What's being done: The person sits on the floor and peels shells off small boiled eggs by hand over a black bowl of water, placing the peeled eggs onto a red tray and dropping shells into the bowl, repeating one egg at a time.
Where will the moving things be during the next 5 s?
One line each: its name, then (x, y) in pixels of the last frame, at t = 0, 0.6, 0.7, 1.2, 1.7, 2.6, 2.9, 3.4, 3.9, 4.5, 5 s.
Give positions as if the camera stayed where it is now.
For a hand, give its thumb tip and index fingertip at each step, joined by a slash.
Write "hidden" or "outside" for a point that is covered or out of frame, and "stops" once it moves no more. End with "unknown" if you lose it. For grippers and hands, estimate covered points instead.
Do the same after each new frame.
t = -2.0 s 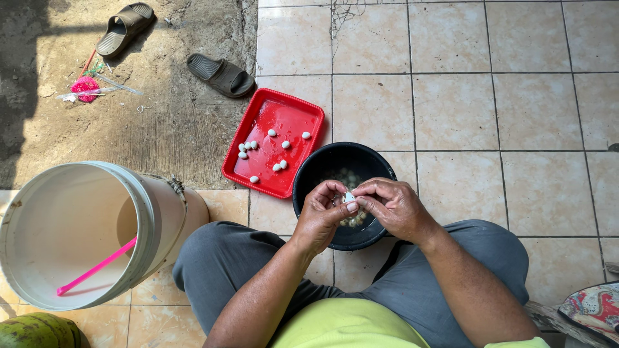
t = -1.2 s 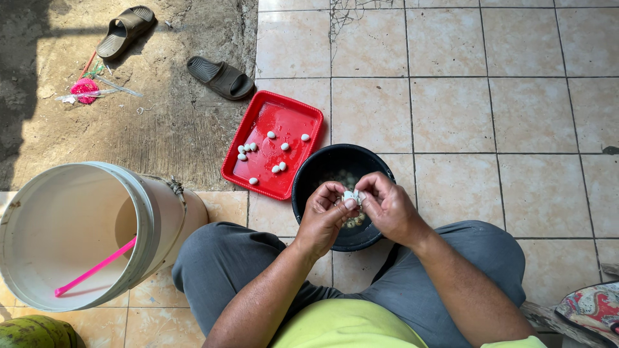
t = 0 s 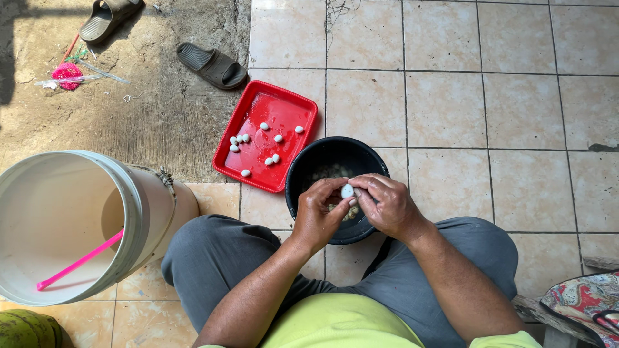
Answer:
small boiled quail egg: (347, 191) (349, 191) (348, 191) (342, 180) (343, 187) (346, 184) (345, 186) (275, 157) (254, 161) (230, 165) (230, 165)
left hand: (353, 200)/(350, 180) (348, 197)/(354, 180) (346, 196)/(354, 181) (338, 192)/(344, 175) (347, 206)/(341, 191) (344, 204)/(346, 179) (345, 203)/(347, 184) (269, 143)/(269, 138) (262, 120)/(252, 125) (323, 172)/(322, 170) (345, 209)/(343, 188)
right hand: (355, 192)/(352, 182) (362, 190)/(361, 181) (360, 190)/(359, 182) (368, 182)/(361, 178) (355, 202)/(352, 194) (361, 201)/(356, 191) (352, 193)/(350, 187) (344, 195)/(332, 186) (330, 157)/(331, 163) (333, 166)/(329, 164) (323, 212)/(323, 198)

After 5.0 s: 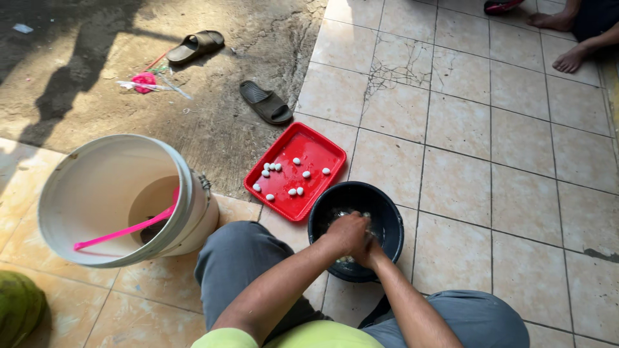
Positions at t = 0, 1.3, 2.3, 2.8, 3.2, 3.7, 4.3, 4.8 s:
left hand: (364, 246)/(365, 228) (368, 215)/(366, 205) (375, 215)/(377, 204) (378, 224)/(380, 213) (368, 214)/(373, 205) (375, 216)/(375, 205) (379, 222)/(380, 209) (380, 227)/(379, 216)
right hand: (341, 247)/(341, 236) (351, 226)/(344, 214) (390, 216)/(386, 208) (391, 219)/(394, 212) (400, 214)/(397, 216) (394, 217)/(398, 227) (389, 219)/(388, 209) (388, 222)/(389, 214)

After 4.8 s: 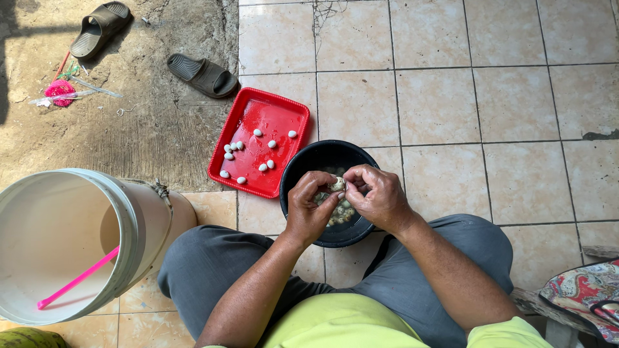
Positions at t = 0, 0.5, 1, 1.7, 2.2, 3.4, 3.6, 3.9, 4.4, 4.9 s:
small boiled quail egg: (338, 184) (329, 173) (336, 180) (333, 174) (339, 179) (330, 176) (335, 178) (339, 180) stops
left hand: (339, 194)/(334, 183) (321, 176)/(329, 166) (339, 188)/(335, 178) (329, 180)/(331, 164) (341, 187)/(336, 177) (320, 175)/(326, 167) (325, 180)/(331, 172) (333, 181)/(338, 175) (334, 181)/(342, 171) (331, 181)/(337, 176)
right hand: (346, 185)/(346, 176) (350, 180)/(355, 183) (346, 179)/(343, 170) (349, 177)/(344, 168) (347, 174)/(344, 168) (337, 177)/(336, 163) (341, 173)/(334, 168) (343, 174)/(340, 172) (350, 169)/(348, 164) (343, 175)/(339, 171)

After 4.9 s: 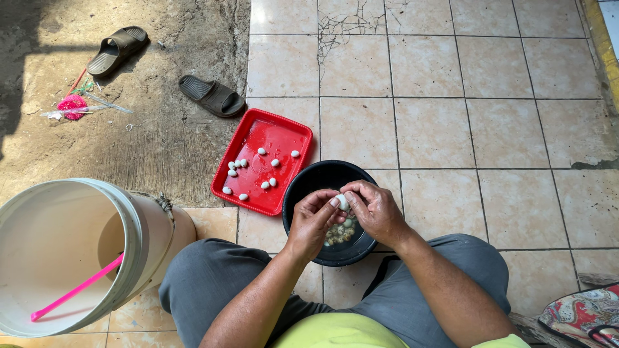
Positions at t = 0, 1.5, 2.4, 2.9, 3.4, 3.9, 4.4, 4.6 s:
small boiled quail egg: (342, 202) (337, 203) (331, 197) (328, 195) (326, 202) (321, 200) (317, 190) (314, 188)
left hand: (334, 200)/(340, 195) (345, 211)/(345, 192) (326, 197)/(330, 185) (323, 196)/(327, 187) (324, 205)/(327, 187) (320, 198)/(324, 191) (319, 187)/(319, 185) (317, 183)/(315, 180)
right hand: (347, 194)/(343, 190) (346, 198)/(342, 192) (354, 183)/(350, 178) (337, 197)/(334, 189) (333, 214)/(331, 196) (328, 211)/(334, 205) (326, 200)/(326, 196) (319, 203)/(321, 203)

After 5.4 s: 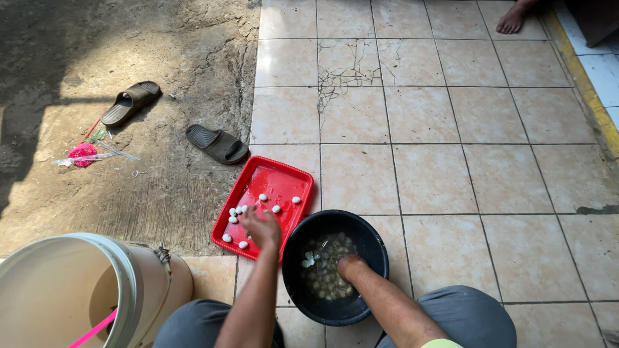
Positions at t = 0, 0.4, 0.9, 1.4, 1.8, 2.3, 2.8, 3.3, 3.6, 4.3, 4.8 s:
small boiled quail egg: (259, 237) (237, 234) stops
left hand: (264, 202)/(251, 197) (335, 260)/(336, 251) (348, 265)/(346, 261) (339, 286)/(333, 260) outside/(395, 294) outside outside outside outside (337, 273)/(337, 253) (337, 270)/(335, 258)
right hand: (345, 275)/(337, 267) (342, 274)/(333, 264) (339, 267)/(335, 262) (352, 300)/(354, 293) (360, 284)/(356, 276) (358, 288)/(352, 278) (355, 284)/(350, 272) (354, 283)/(348, 269) (355, 282)/(349, 267) (339, 267)/(337, 261) (348, 264)/(343, 254)

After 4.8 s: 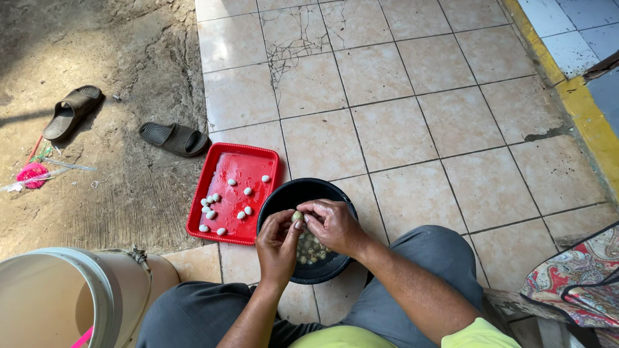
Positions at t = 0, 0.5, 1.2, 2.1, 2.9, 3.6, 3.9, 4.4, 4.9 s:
small boiled quail egg: (297, 217) (301, 224) (304, 228) (309, 232) (302, 227) (309, 229) stops
left hand: (298, 223)/(295, 213) (296, 227)/(297, 214) (300, 230)/(305, 218) (305, 234)/(310, 222) (296, 229)/(298, 223) (307, 235)/(304, 225) (294, 231)/(300, 223) (301, 233)/(305, 228) (296, 229)/(305, 222)
right hand: (306, 215)/(300, 207) (309, 220)/(308, 216) (310, 229)/(308, 219) (314, 223)/(311, 214) (310, 228)/(308, 221) (315, 225)/(312, 219) (328, 213)/(322, 209) (315, 231)/(311, 229) (317, 225)/(315, 218)

